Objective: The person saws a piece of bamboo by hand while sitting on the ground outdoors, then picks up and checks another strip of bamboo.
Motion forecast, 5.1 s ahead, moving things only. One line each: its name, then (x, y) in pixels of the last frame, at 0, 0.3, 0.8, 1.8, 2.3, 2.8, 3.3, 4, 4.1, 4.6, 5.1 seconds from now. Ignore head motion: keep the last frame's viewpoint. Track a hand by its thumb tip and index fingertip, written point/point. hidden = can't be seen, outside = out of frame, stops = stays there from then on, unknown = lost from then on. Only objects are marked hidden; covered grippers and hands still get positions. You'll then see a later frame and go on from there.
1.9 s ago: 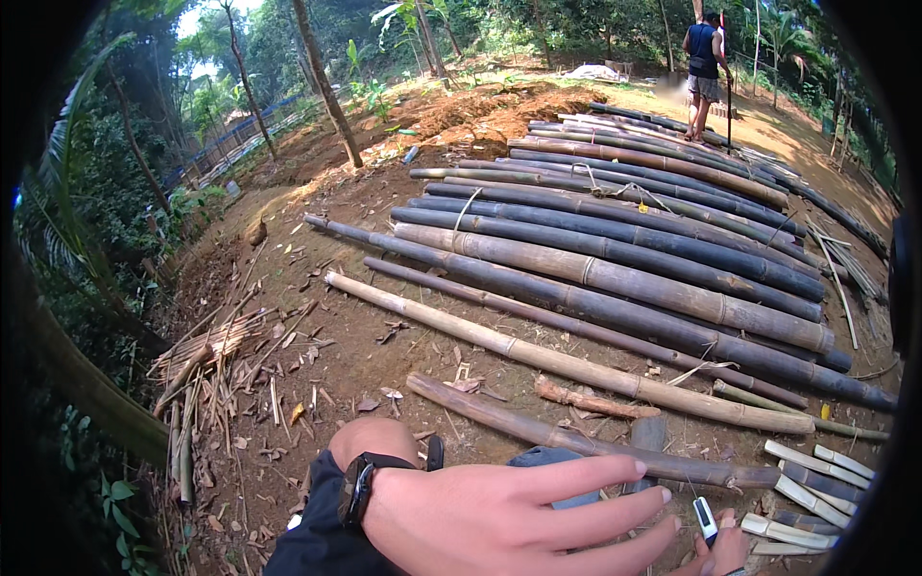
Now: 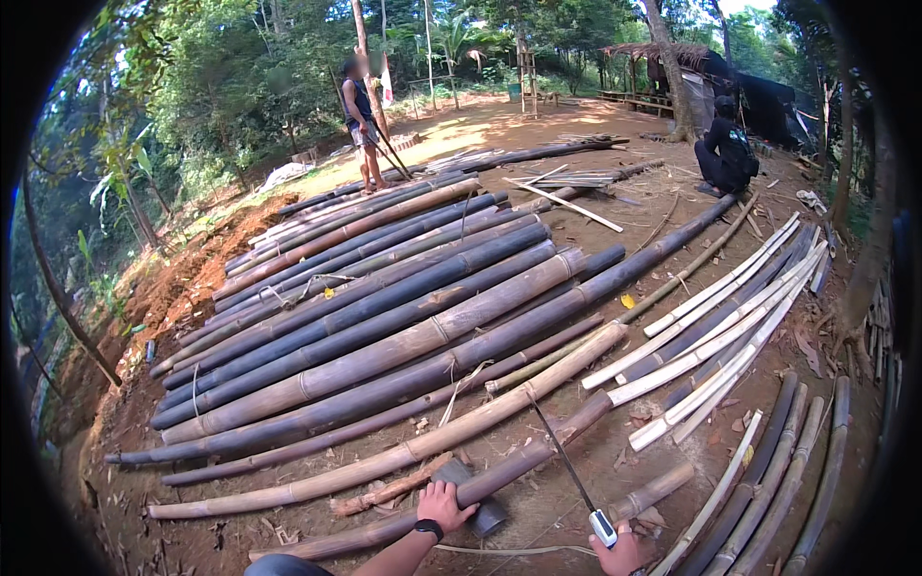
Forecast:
hand saw with white and black handle: (588, 503) (580, 510) (571, 516) (571, 512) (571, 501) (562, 503) (544, 494) (554, 497) (555, 500) (561, 512) (590, 508)
short brown bamboo pole with a splintered knot: (468, 492) (470, 492) (469, 491) (451, 500) (440, 510) (431, 515) (424, 517) (427, 516) (426, 518) (438, 512) (449, 498)

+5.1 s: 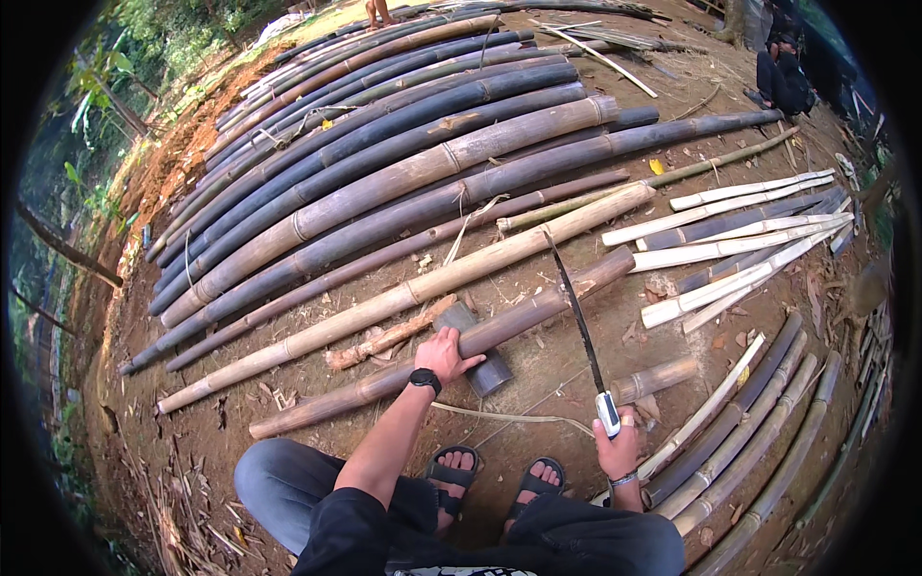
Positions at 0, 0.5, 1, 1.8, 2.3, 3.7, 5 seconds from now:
hand saw with white and black handle: (598, 382) (602, 377) (625, 384) (609, 388) (607, 391) (620, 388) (616, 395)
short brown bamboo pole with a splintered knot: (451, 350) (469, 340) (469, 336) (440, 349) (438, 358) (419, 352) (446, 345)
left hand: (485, 358)/(454, 339) (500, 346)/(472, 324) (486, 350)/(457, 333) (476, 347)/(458, 325) (485, 354)/(463, 327) (473, 335)/(457, 317) (486, 339)/(463, 322)
right hand: (595, 421)/(613, 416) (597, 415)/(614, 409) (612, 421)/(627, 418) (605, 424)/(618, 420) (602, 429)/(614, 424) (614, 421)/(625, 420) (608, 430)/(621, 427)

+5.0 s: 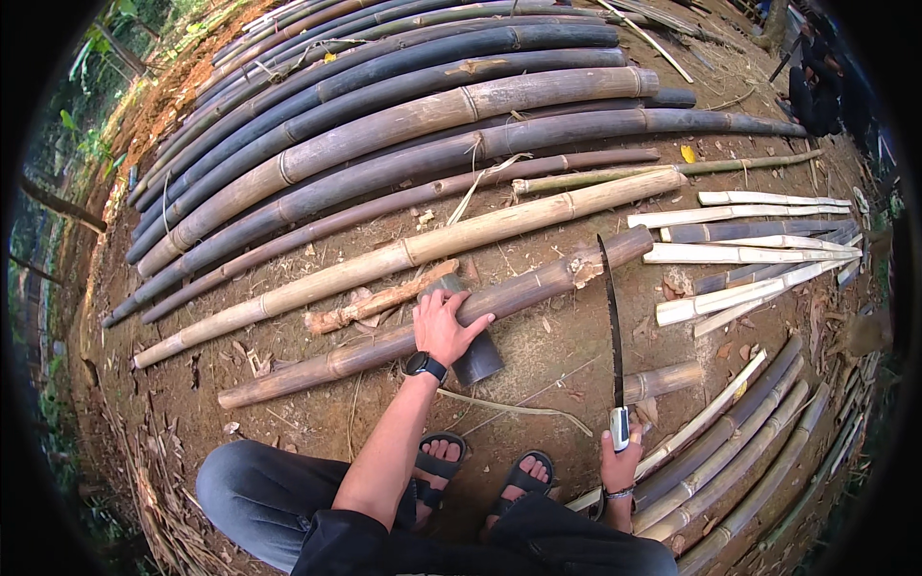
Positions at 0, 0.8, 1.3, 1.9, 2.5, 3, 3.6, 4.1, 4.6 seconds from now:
hand saw with white and black handle: (619, 396) (580, 380) (572, 375) (563, 368) (560, 333) (564, 370) (562, 354) (558, 336) (563, 367)
short brown bamboo pole with a splintered knot: (444, 320) (448, 326) (443, 328) (438, 331) (439, 331) (437, 329) (435, 331) (446, 324) (467, 323)
left hand: (491, 319)/(465, 295) (518, 320)/(495, 294) (509, 319)/(494, 295) (510, 322)/(493, 295) (510, 319)/(492, 294) (512, 323)/(495, 296) (510, 323)/(491, 298) (511, 320)/(492, 296) (510, 331)/(492, 305)
right hand: (606, 433)/(620, 431) (579, 423)/(598, 413) (573, 419)/(594, 410) (562, 412)/(585, 402) (564, 383)/(587, 374) (563, 409)/(588, 400) (562, 404)/(587, 395) (561, 385)/(585, 375) (563, 420)/(585, 392)

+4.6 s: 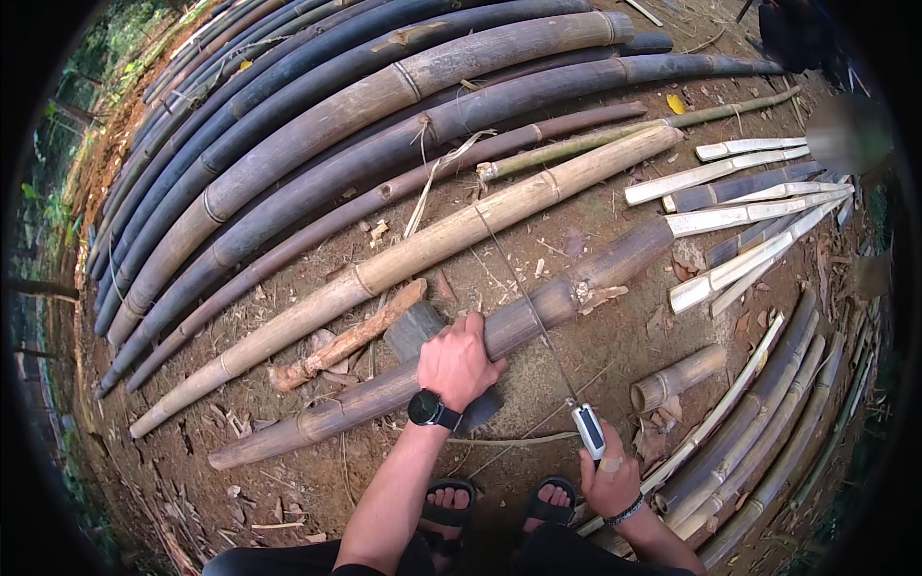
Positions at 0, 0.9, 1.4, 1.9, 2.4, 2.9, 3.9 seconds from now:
hand saw with white and black handle: (572, 393) (562, 369) (555, 381) (556, 383) (564, 363) (568, 362) (568, 376)
short brown bamboo pole with a splintered knot: (447, 360) (418, 368) (424, 370) (432, 361) (399, 374) (391, 377) (412, 370)
left hand: (501, 361)/(474, 333) (498, 346)/(471, 323) (501, 353)/(475, 320) (497, 348)/(469, 323) (500, 340)/(474, 314) (497, 338)/(475, 314) (500, 346)/(472, 319)
right hand: (579, 455)/(602, 421) (573, 444)/(586, 425) (566, 457)/(577, 441) (576, 447)/(584, 440) (576, 433)/(580, 421) (584, 430)/(576, 421) (579, 437)/(603, 422)

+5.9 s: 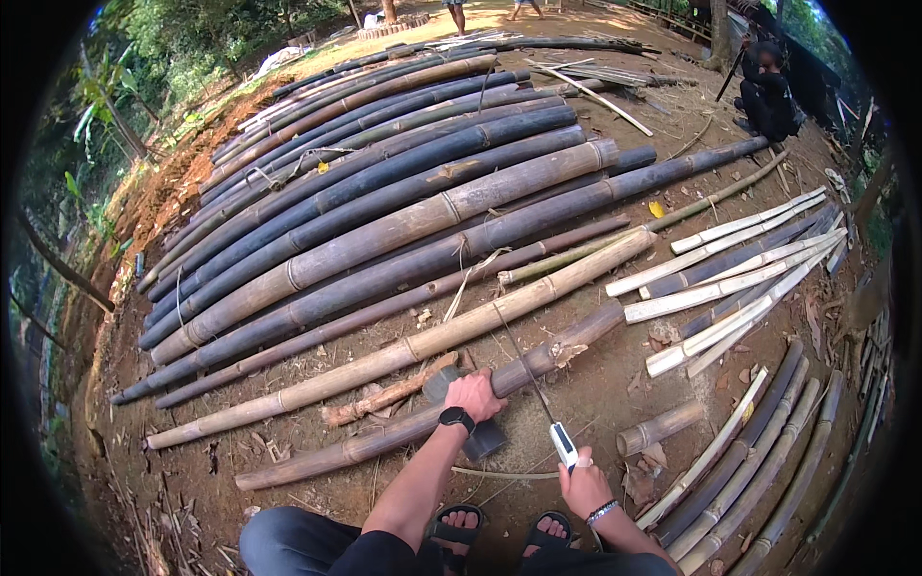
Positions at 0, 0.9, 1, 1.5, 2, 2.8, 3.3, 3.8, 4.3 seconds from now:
hand saw with white and black handle: (550, 415) (554, 413) (558, 414) (556, 413) (555, 381) (571, 425) (560, 387) (579, 417) (565, 409)
right hand: (559, 464)/(580, 452) (569, 451)/(589, 439) (570, 463)/(589, 453) (566, 457)/(586, 445) (570, 441)/(590, 431) (578, 463)/(598, 452) (576, 445)/(595, 434) (585, 458)/(604, 447) (577, 451)/(597, 441)

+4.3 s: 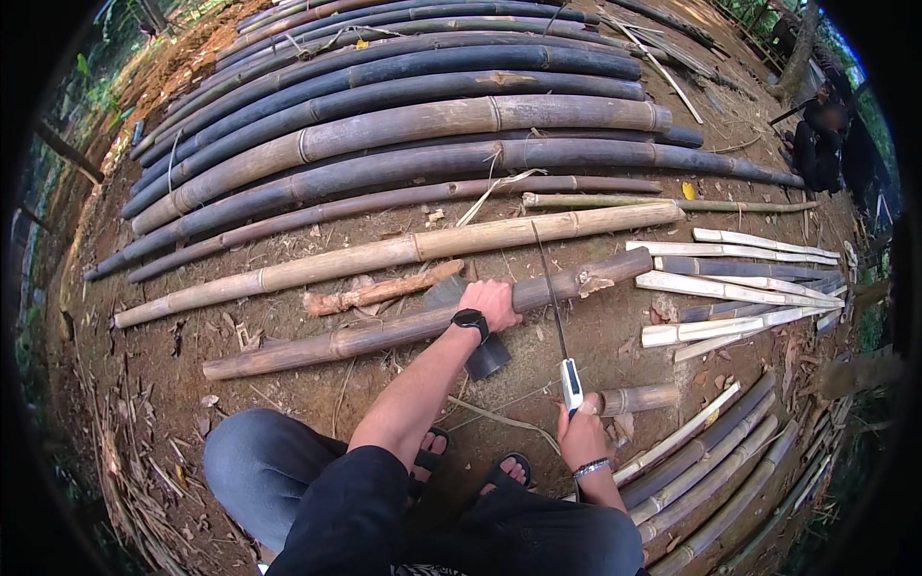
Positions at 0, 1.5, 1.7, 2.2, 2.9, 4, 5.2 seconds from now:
hand saw with white and black handle: (565, 351) (566, 373) (568, 337) (569, 377) (570, 371) (559, 329) (568, 344)
right hand: (566, 398)/(587, 394) (564, 405)/(585, 401) (567, 397)/(589, 394) (561, 418)/(584, 413) (568, 417)/(588, 414) (559, 388)/(579, 383) (568, 403)/(589, 397)

